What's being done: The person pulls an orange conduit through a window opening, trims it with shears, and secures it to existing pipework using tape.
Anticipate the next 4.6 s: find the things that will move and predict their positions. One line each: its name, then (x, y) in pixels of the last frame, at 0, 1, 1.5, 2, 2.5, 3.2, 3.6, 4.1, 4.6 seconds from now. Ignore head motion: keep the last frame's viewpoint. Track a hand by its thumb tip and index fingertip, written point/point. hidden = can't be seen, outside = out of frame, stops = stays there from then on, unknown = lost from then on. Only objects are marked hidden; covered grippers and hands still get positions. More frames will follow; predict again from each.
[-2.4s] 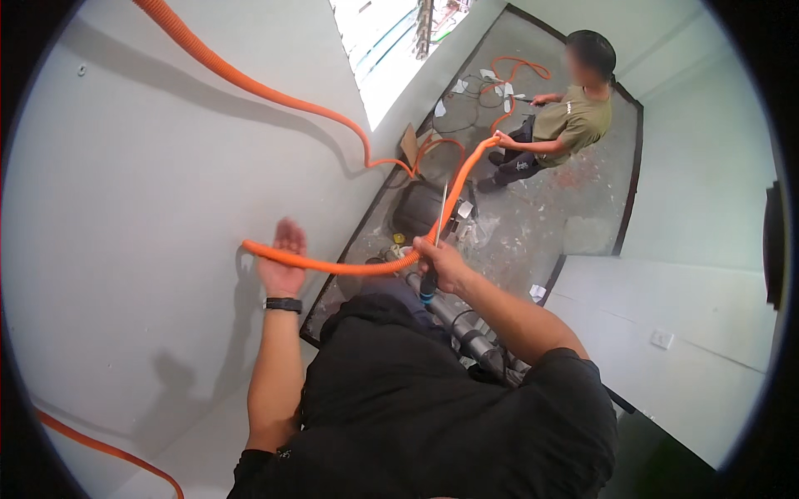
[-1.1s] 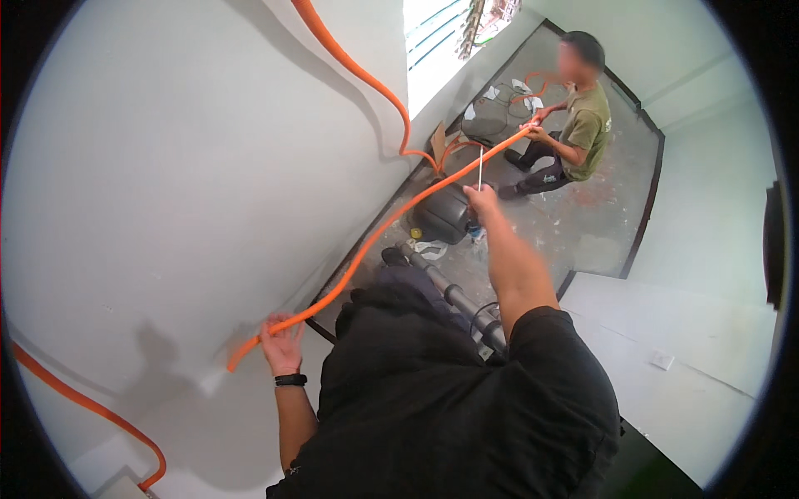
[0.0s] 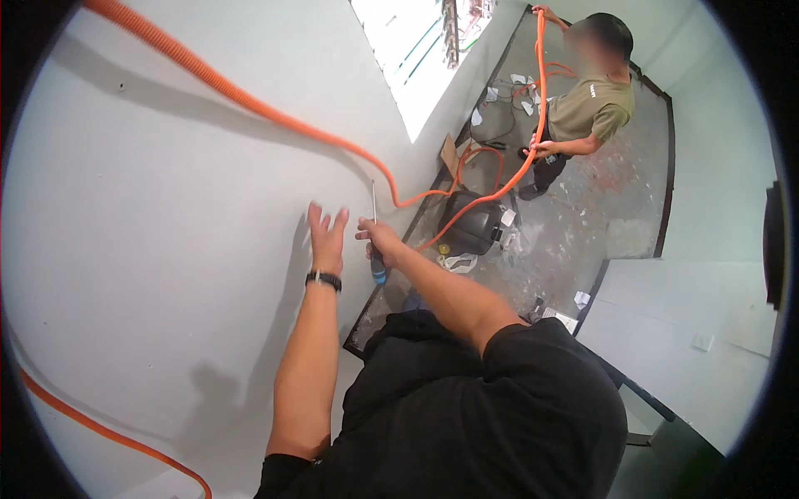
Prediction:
blue-handled screwdriver: (376, 243) (383, 223) (452, 210) (306, 255) (375, 256) (282, 315) (397, 211) (308, 284) (398, 262)
long orange conduit with black tape: (318, 135) (338, 126) (325, 281) (320, 310) (289, 340) (272, 284) (254, 317) (307, 308) (320, 353)
left hand: (347, 211)/(315, 200) (334, 116)/(336, 125) (236, 256)/(254, 265) (269, 263)/(276, 249) (263, 388)/(271, 384) (275, 328)/(263, 292) (235, 370)/(238, 362) (284, 351)/(269, 325) (310, 368)/(305, 353)
right hand: (358, 218)/(357, 226) (391, 193)/(375, 206) (445, 190)/(439, 193) (298, 279)/(305, 263) (372, 223)/(371, 230) (264, 326)/(271, 295) (392, 187)/(386, 193) (293, 296)/(304, 276) (387, 233)/(384, 237)

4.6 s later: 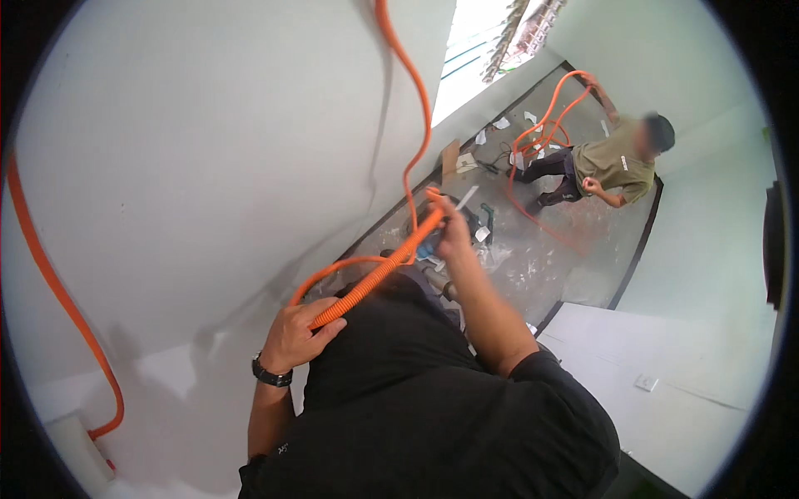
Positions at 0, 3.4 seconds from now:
blue-handled screwdriver: (443, 227) (514, 243)
long orange conduit with black tape: (337, 306) (484, 158)
left hand: (344, 319)/(335, 299) outside
right hand: (444, 194)/(435, 199) (525, 232)/(531, 231)

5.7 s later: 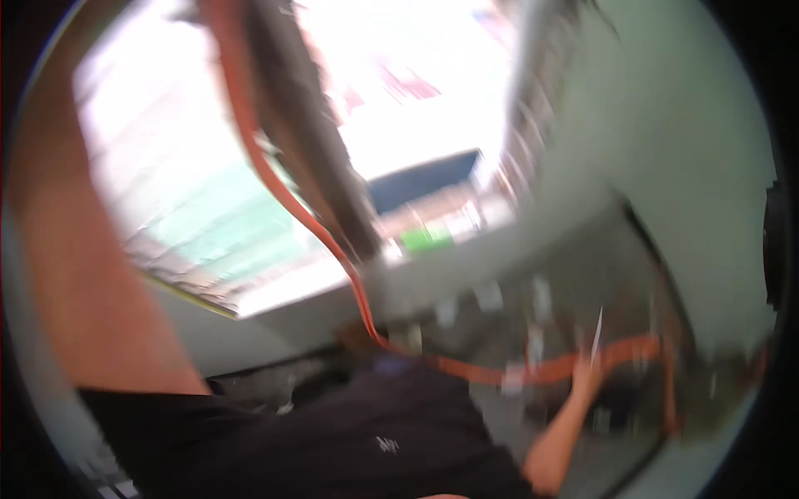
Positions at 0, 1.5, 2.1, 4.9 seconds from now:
blue-handled screwdriver: (592, 362) (455, 50) (422, 65) hidden
long orange conduit with black tape: (360, 293) outside (321, 172) (455, 197)
right hand: (585, 352)/(592, 349) outside outside unknown

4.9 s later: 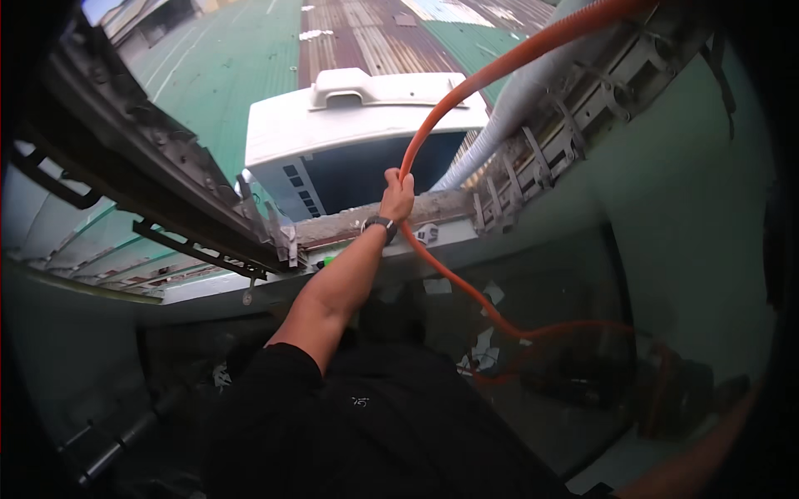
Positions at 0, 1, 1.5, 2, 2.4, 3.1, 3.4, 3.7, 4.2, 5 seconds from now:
blue-handled screwdriver: hidden hidden hidden hidden hidden (383, 389) (390, 428) (410, 435) (394, 428) (510, 401)
long orange conduit with black tape: (403, 181) (428, 209) (427, 209) (440, 285) (434, 327) (345, 373) (353, 357) stops
dark cutting pliers: hidden hidden hidden hidden hidden hidden (365, 342) (365, 342) (366, 341) (657, 418)
left hand: (408, 173)/(401, 176) (476, 161)/(461, 178) (459, 165)/(449, 165) (447, 286)/(443, 266) (418, 334)/(419, 316) (348, 395)/(342, 386) (378, 417)/(388, 416) (401, 425)/(407, 426) (392, 419)/(398, 418) (521, 403)/(524, 394)

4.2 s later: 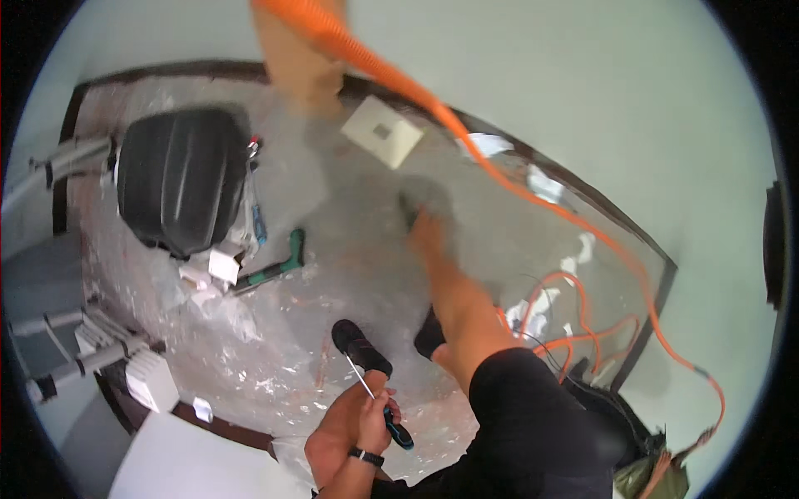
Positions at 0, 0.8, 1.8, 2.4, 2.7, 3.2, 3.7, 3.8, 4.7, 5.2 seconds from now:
blue-handled screwdriver: (382, 409) (661, 461) (676, 448) (677, 478) (671, 488) hidden (673, 495) (665, 495) (627, 485) (640, 484)
long orange conduit with black tape: (499, 177) (499, 177) outside hidden hidden hidden hidden hidden outside outside
dark cutting pliers: (408, 210) hidden hidden hidden hidden hidden hidden hidden outside hidden
bunch of black wires: hidden (705, 450) (679, 457) (680, 473) (683, 479) hidden hidden hidden (673, 465) (678, 467)
left hand: (387, 392)/(396, 392) (661, 463)/(662, 448) (678, 453)/(684, 438) (677, 485)/(681, 471) (675, 490)/(669, 484) unknown
right hand: (412, 235)/(426, 214) (676, 469)/(678, 466) (673, 457)/(683, 448) unknown

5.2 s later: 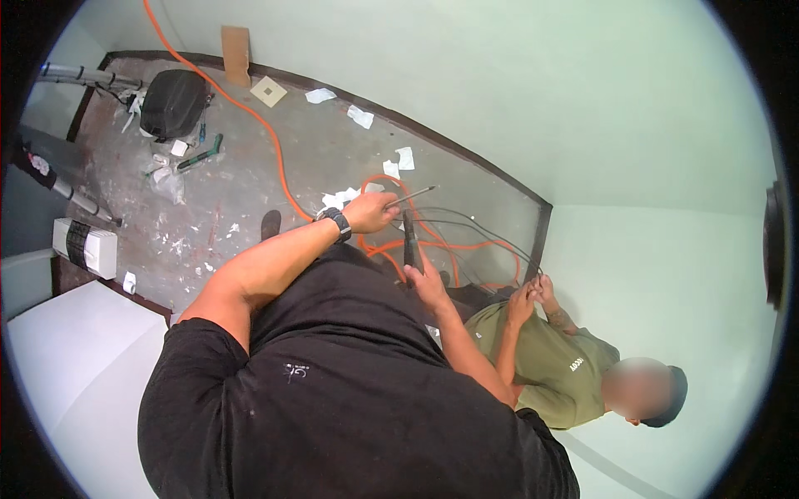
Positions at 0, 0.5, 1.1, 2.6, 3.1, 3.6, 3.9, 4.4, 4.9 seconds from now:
blue-handled screwdriver: (388, 206) (395, 205) (390, 208) (388, 198) (377, 195) (370, 190) (363, 187) (315, 137) (246, 131)
long orange conduit with black tape: (280, 162) (282, 162) (284, 165) (302, 138) (299, 134) (296, 135) (289, 127) (272, 126) (272, 126)
dark cutting pliers: (411, 243) (414, 244) (416, 246) (413, 226) (410, 211) (408, 211) (398, 209) (387, 201) (350, 193)
bunch of black wires: (469, 221) (479, 213) (472, 222) (475, 218) (470, 218) (470, 225) (462, 221) (494, 239) (494, 239)
left hand: (397, 210)/(392, 208) (403, 219)/(402, 211) (396, 225)/(402, 221) (411, 197)/(412, 207) (403, 194)/(405, 203) (398, 194)/(398, 204) (392, 189)/(394, 199) (336, 110)/(342, 115) (255, 116)/(256, 121)
right hand: (406, 268)/(415, 243) (413, 263)/(413, 242) (412, 269)/(420, 238) (410, 244)/(412, 230) (404, 234)/(414, 209) (399, 235)/(411, 203) (390, 226)/(393, 214) (379, 194)/(376, 207) (341, 192)/(363, 198)

